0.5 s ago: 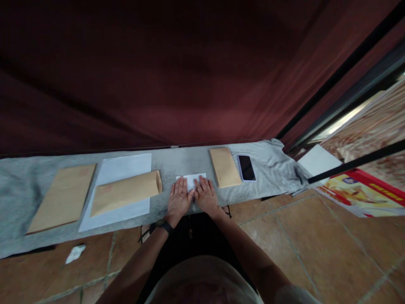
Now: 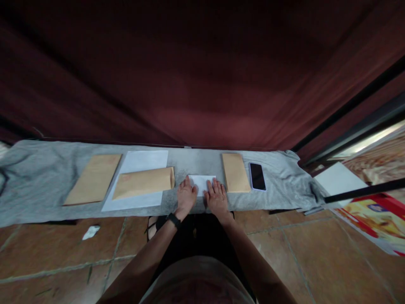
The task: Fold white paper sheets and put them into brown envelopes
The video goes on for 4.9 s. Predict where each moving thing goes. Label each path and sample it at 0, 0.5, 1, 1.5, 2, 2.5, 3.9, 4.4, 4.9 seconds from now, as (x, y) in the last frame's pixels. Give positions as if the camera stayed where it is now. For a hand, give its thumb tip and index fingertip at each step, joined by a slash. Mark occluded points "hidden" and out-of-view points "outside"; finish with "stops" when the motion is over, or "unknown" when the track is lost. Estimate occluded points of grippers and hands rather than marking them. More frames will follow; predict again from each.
folded white paper: (202, 185) (200, 187) (202, 188) (200, 187) (203, 189) (201, 192) (196, 190) (198, 188) (196, 191)
brown envelope: (144, 182) (144, 182) (144, 182) (144, 182) (144, 182) (144, 182) (156, 191) (160, 190) (171, 185)
left hand: (194, 187)/(187, 176) (191, 182)/(186, 173) (189, 189)/(188, 194) (190, 189)/(189, 192) (191, 190)/(188, 194) (159, 198)/(160, 170) (172, 202)/(175, 176) (176, 202)/(178, 175) (185, 200)/(183, 174)
right hand: (205, 192)/(208, 181) (209, 197)/(205, 188) (214, 184)/(213, 178) (198, 194)/(199, 183) (215, 187)/(216, 182) (209, 191)/(207, 190) (205, 187)/(204, 190) (209, 186)/(206, 186) (200, 190)/(197, 192)

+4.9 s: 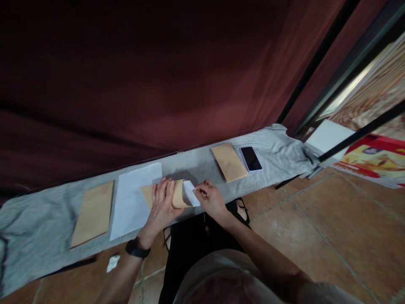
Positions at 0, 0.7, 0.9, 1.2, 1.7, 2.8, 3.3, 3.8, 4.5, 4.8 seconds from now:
folded white paper: (191, 193) (195, 192) (197, 191) (199, 190) (201, 190) (210, 185) hidden hidden hidden hidden
brown envelope: (166, 195) (173, 193) (174, 192) (175, 191) (177, 190) (187, 183) (187, 185) (190, 177) (191, 179) (192, 181)
left hand: (185, 204)/(173, 181) (192, 202)/(183, 179) (193, 201)/(186, 178) (193, 200)/(189, 178) (192, 200)/(192, 179) (197, 195)/(194, 196) (199, 198)/(195, 195) (196, 194)/(191, 190) (194, 183)/(193, 174) (199, 170)/(198, 161)
right hand: (195, 190)/(193, 194) (198, 188)/(194, 190) (201, 189)/(196, 185) (204, 187)/(200, 181) (204, 189)/(202, 179) (206, 191)/(207, 191) (206, 193)/(207, 192) (212, 186)/(212, 184) (208, 195)/(202, 189) (207, 195)/(202, 188)

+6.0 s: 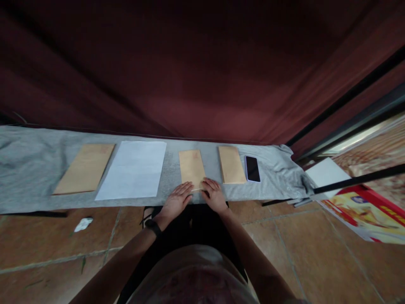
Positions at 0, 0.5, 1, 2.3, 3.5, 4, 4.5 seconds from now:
brown envelope: (192, 170) (192, 170) (193, 169) (192, 171) (193, 169) (193, 167) (200, 168)
left hand: (191, 196)/(194, 187) (190, 191)/(193, 187) (187, 196)/(193, 189) (199, 206)/(199, 188) (186, 192)/(187, 186) (193, 184)/(190, 176) (197, 184)/(190, 176)
right hand: (202, 192)/(200, 184) (204, 187)/(200, 185) (194, 201)/(192, 191) (198, 199)/(196, 189) (195, 197)/(195, 187) (196, 193)/(197, 182) (204, 182)/(205, 189)

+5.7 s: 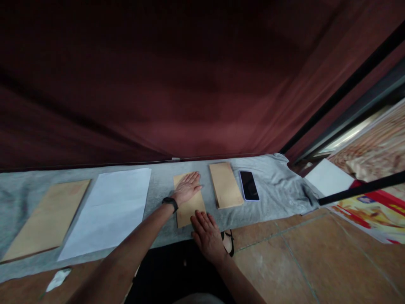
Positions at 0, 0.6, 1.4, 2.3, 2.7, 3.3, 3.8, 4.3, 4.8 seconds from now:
left hand: (201, 187)/(201, 177) (199, 207)/(203, 195) (190, 230)/(194, 212) (202, 205)/(202, 191) (201, 238)/(202, 217) (191, 251)/(191, 226) (194, 244)/(190, 225) (192, 243)/(189, 225) (181, 218)/(179, 214)
right hand: (195, 234)/(191, 218) (199, 230)/(192, 221) (204, 234)/(199, 221) (206, 234)/(199, 220) (205, 234)/(200, 220) (207, 234)/(203, 221) (207, 215)/(205, 212) (204, 215)/(205, 215) (203, 217)/(207, 215)

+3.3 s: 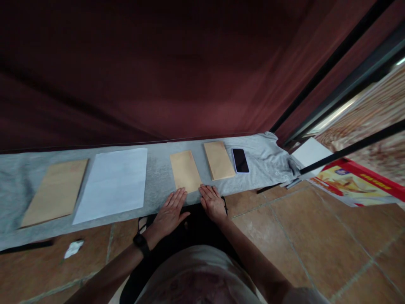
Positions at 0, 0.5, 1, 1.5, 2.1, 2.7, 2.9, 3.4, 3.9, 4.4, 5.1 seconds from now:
left hand: (189, 213)/(188, 195) (191, 208)/(187, 194) (189, 206)/(186, 193) (179, 188)/(177, 185) (181, 192)/(178, 189) stops
right hand: (202, 200)/(198, 190) (202, 185)/(200, 183) (199, 185)/(200, 186) (198, 186)/(202, 185) (195, 183)/(191, 178) (187, 166)/(189, 158) (186, 166)/(189, 157) (191, 194)/(191, 182) (193, 201)/(190, 189) stops

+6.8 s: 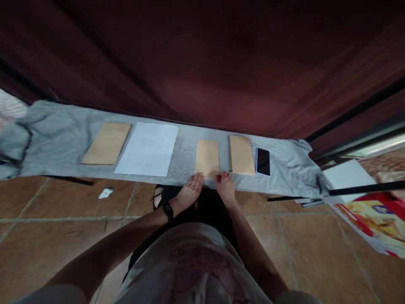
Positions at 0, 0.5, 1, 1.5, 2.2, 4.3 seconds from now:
brown envelope: (207, 159) (208, 157) (219, 151) (243, 153) stops
left hand: (197, 188)/(205, 179) (200, 190)/(206, 178) (217, 175)/(214, 172) (238, 168)/(237, 162) (235, 170)/(234, 159) (236, 151)/(234, 140)
right hand: (219, 177)/(219, 175) (218, 174)/(217, 173) (232, 171)/(229, 170) (256, 168)/(255, 166) (255, 170)/(253, 168) (250, 153)/(253, 148)

